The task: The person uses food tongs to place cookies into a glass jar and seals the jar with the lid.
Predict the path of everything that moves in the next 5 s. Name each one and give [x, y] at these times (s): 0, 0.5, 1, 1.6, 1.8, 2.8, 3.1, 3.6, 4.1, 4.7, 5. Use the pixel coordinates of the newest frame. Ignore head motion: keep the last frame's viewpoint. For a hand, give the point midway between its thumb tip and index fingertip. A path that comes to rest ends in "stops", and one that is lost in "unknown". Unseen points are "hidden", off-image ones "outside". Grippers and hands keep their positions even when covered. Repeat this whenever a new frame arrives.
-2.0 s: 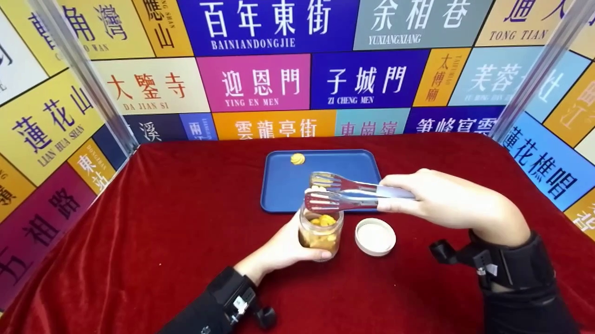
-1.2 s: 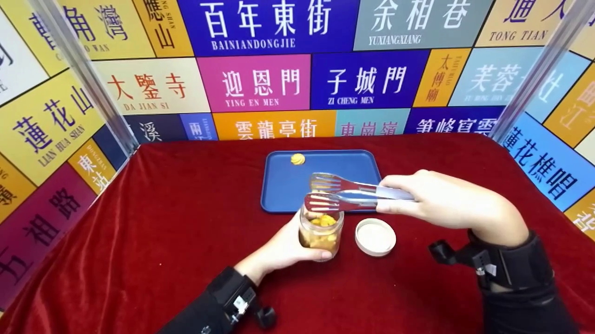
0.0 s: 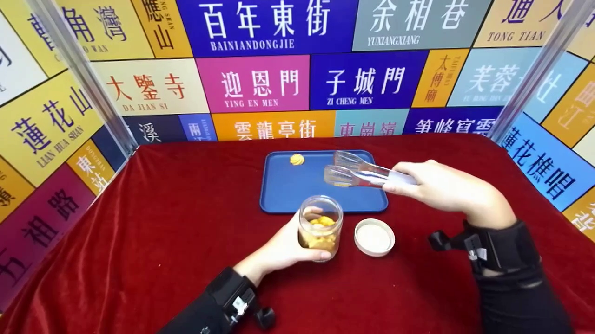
metal tongs with white handles: [389, 179] [366, 176] [337, 163] [325, 167] [325, 167] [364, 187] [371, 192] [380, 188] [393, 173] [400, 169] [400, 174]
small yellow cookie: [297, 160] [297, 160] [297, 160] [298, 158] [298, 158] [331, 178] [337, 183] [343, 180] [349, 161] [347, 155] [341, 162]
right hand: [391, 183] [368, 182] [343, 168] [330, 169] [330, 169] [367, 189] [375, 194] [383, 192] [393, 176] [397, 171] [401, 176]

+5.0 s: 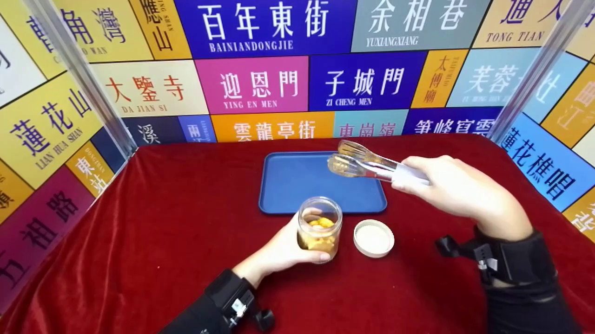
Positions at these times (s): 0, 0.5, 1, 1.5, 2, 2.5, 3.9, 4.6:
metal tongs with white handles: [400, 174] [397, 181] [389, 192] [387, 199] [387, 200] [389, 201] [424, 166] [428, 179]
small yellow cookie: [340, 162] [329, 170] [317, 189] [318, 199] [319, 200] [314, 222] stops
right hand: [400, 177] [398, 183] [388, 199] [389, 207] [390, 208] [391, 210] [426, 169] [431, 184]

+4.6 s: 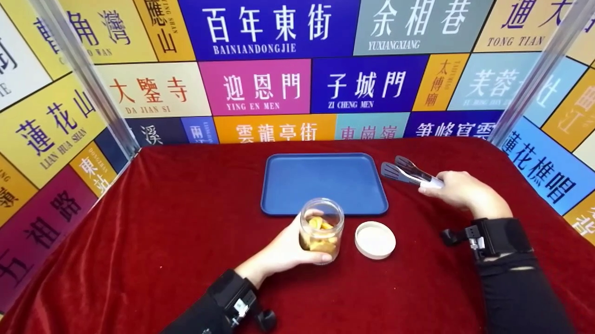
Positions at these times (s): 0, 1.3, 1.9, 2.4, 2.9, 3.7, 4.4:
metal tongs with white handles: [430, 182] [431, 198] [433, 204] stops
round white jar lid: [375, 240] [375, 240] [375, 240] [375, 240] [375, 240] [370, 240] [369, 227]
right hand: [432, 187] [437, 206] [438, 210] [434, 199] [380, 223] [374, 242] [370, 226]

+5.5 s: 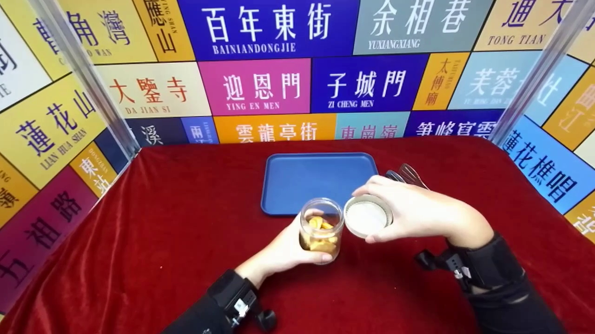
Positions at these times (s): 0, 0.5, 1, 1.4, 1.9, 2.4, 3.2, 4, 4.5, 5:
round white jar lid: [367, 216] [367, 216] [366, 211] [368, 210] [366, 208] [364, 207] [340, 194] [323, 211] stops
right hand: [364, 217] [364, 216] [364, 208] [364, 207] [365, 206] [362, 203] [337, 192] [321, 208] [320, 211] [326, 206]

